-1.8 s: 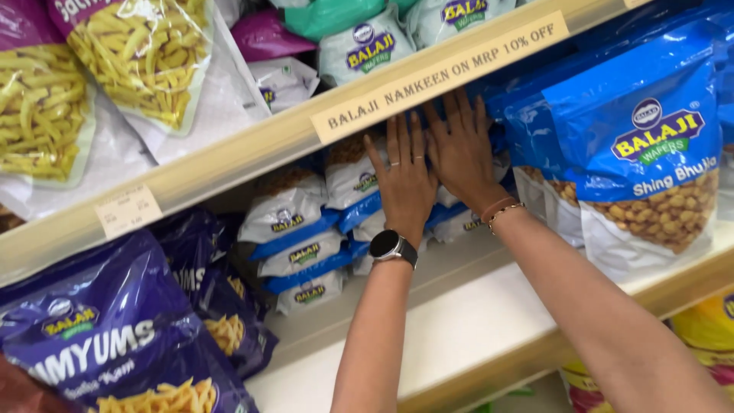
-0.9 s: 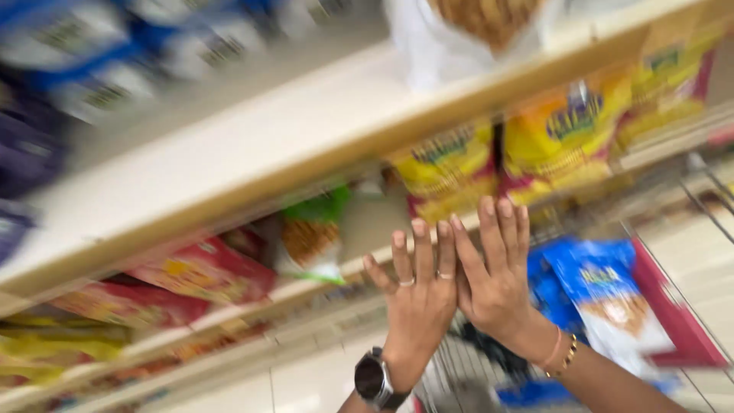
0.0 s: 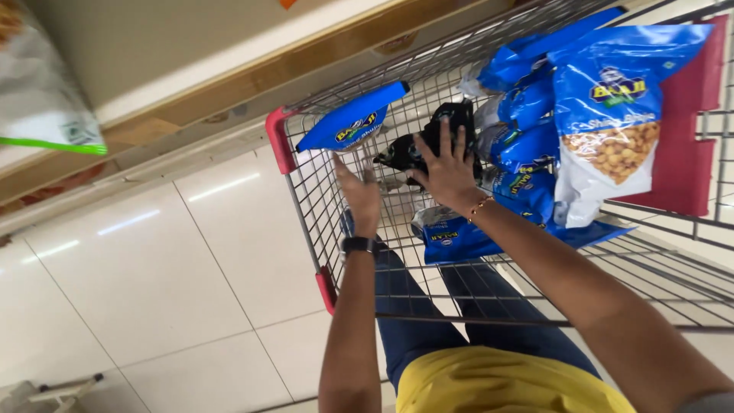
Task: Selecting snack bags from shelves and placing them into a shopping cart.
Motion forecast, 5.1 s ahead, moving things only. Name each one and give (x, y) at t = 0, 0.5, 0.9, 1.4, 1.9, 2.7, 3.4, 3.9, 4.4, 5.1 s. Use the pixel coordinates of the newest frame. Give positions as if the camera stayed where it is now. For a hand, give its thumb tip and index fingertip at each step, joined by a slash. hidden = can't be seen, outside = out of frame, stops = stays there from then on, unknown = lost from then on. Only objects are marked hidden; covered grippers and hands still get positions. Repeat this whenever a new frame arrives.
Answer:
blue Balaji Shing Bhujia bag: (353, 124) (339, 102) (390, 103) (464, 194) outside outside (474, 278) (502, 303) outside outside
black patterned cloth: (430, 140) (412, 145) (418, 147) (485, 301) (660, 177) (461, 284) (495, 329) (512, 379) outside outside
left hand: (371, 168)/(336, 149) (359, 133)/(316, 135) (386, 140)/(383, 115) (430, 200)/(448, 212) (437, 253)/(457, 251) (489, 339)/(482, 270) (448, 281)/(431, 243) (476, 300)/(456, 248) (498, 303)/(509, 268) (420, 242)/(417, 201)
right hand: (407, 174)/(414, 134) (437, 169)/(440, 154) (445, 180)/(447, 164) (439, 233)/(447, 191) (721, 90)/(665, 57) (492, 207)/(468, 209) (506, 210)/(476, 199) (522, 236)/(538, 165) (500, 267)/(544, 214) (626, 183)/(630, 159)

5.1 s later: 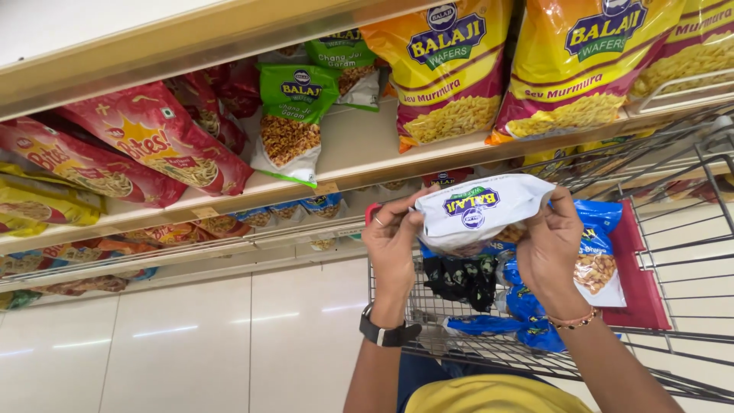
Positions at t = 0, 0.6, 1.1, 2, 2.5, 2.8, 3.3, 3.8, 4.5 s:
blue Balaji Shing Bhujia bag: (479, 216) (484, 216) (477, 212) (394, 152) outside outside outside outside outside
left hand: (419, 211)/(420, 195) (398, 193)/(407, 199) (477, 263)/(435, 208) (395, 230)/(375, 230) (145, 8)/outside outside outside outside outside
right hand: (530, 204)/(532, 194) (568, 189)/(565, 188) (572, 157)/(561, 157) (458, 189)/(463, 130) outside outside outside outside outside

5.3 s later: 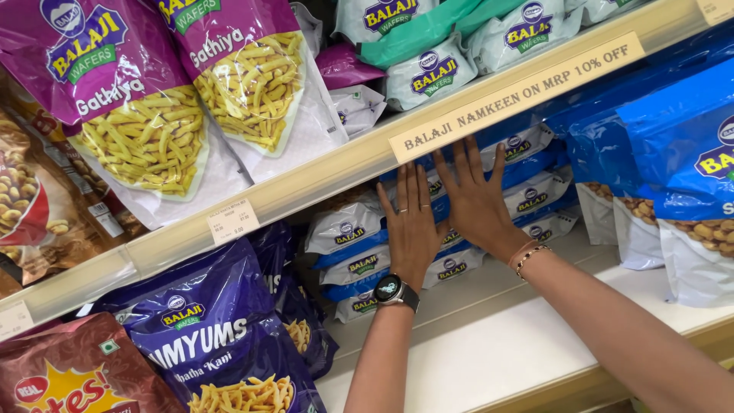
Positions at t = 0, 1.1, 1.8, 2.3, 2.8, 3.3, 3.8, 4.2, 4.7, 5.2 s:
blue Balaji Shing Bhujia bag: (434, 174) (346, 244) stops
left hand: (456, 220)/(418, 169) (454, 228)/(445, 184) outside outside outside outside outside outside outside outside
right hand: (441, 208)/(437, 150) (456, 219)/(447, 177) outside outside outside outside outside outside outside outside

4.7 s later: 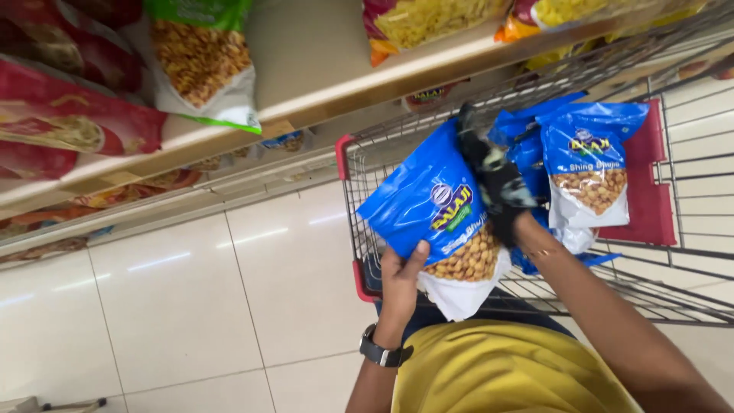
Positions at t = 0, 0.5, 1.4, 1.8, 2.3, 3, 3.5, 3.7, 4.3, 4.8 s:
blue Balaji Shing Bhujia bag: (442, 218) (446, 206) (426, 164) (438, 178) (452, 195) (293, 133) hidden hidden outside hidden
black patterned cloth: (493, 172) (566, 186) (486, 276) (509, 242) hidden hidden hidden hidden hidden hidden
left hand: (423, 244)/(424, 230) (452, 215)/(401, 187) (455, 231)/(415, 202) (455, 248)/(423, 220) (441, 246)/(426, 220) (282, 194)/(246, 157) outside outside outside outside
right hand: (486, 176)/(487, 156) (495, 173)/(482, 161) (502, 227)/(475, 217) (513, 234)/(498, 211) (475, 253)/(481, 197) (404, 187)/(427, 63) outside outside unknown

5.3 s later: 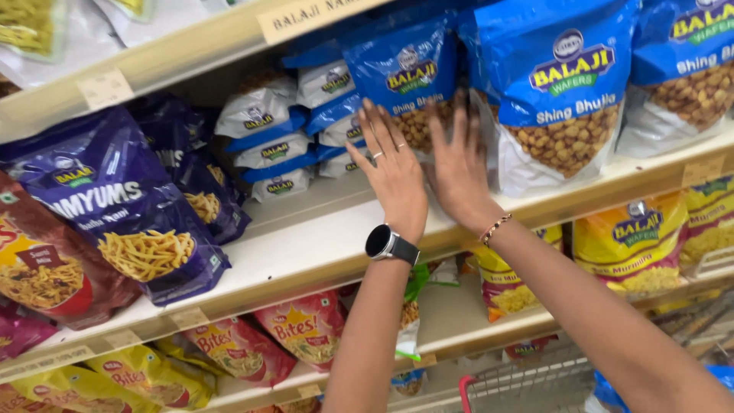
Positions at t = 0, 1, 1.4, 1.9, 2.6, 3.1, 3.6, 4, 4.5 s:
black patterned cloth: hidden hidden (496, 392) (514, 390) (597, 367) (568, 383) (552, 385) (529, 382) (515, 401)
wire shopping cart with red trim: (585, 384) (585, 384) (585, 384) (585, 384) (585, 384) (585, 384) (585, 384) (562, 381) (540, 396)
left hand: (398, 158)/(377, 108) (524, 402)/(523, 360) outside/(499, 396) (514, 402)/(508, 383) (582, 367)/(562, 341) (544, 387)/(538, 377) (529, 394)/(522, 384) (507, 397)/(499, 386) outside/(488, 409)
right hand: (428, 167)/(430, 100) (537, 404)/(538, 366) outside/(507, 392) outside/(508, 363) (603, 399)/(600, 338) outside/(562, 358) outside/(541, 363) outside/(514, 361) outside/(499, 382)

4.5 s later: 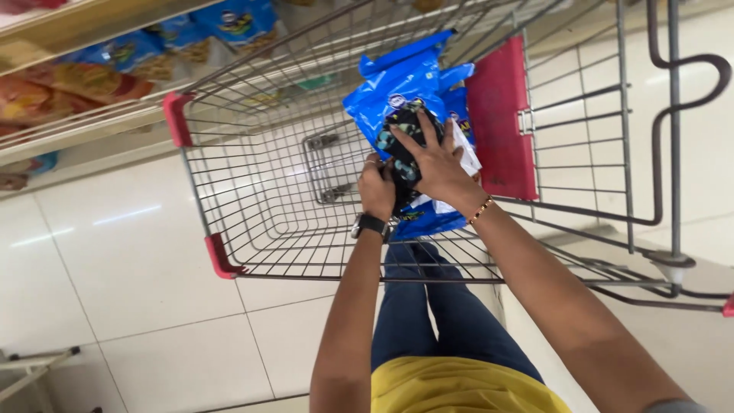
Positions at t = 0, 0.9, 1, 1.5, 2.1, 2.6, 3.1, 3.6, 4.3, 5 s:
blue Balaji Shing Bhujia bag: (404, 109) (376, 137) (374, 138) (378, 127) (393, 137) (363, 142) (410, 153) (404, 133) (355, 86) outside
black patterned cloth: (406, 149) (379, 186) (384, 187) (353, 182) (339, 155) (390, 193) (362, 93) (352, 206) (377, 228) hidden
wire shopping cart with red trim: (424, 155) (395, 176) (383, 178) (379, 177) (383, 188) stops
left hand: (384, 164)/(379, 154) (341, 155)/(341, 154) (346, 156)/(345, 149) (359, 170)/(362, 160) (344, 155)/(351, 148) (323, 154)/(332, 154) (260, 140)/(279, 131) (251, 139)/(262, 106) (331, 172)/(325, 144) (54, 50)/outside
right hand: (406, 184)/(391, 129) (400, 180)/(411, 149) (412, 183)/(418, 152) (372, 197)/(347, 151) (327, 160)/(328, 117) (408, 186)/(412, 171) (486, 53)/(424, 36) (423, 124)/(375, 127) (413, 145)/(412, 121) unknown

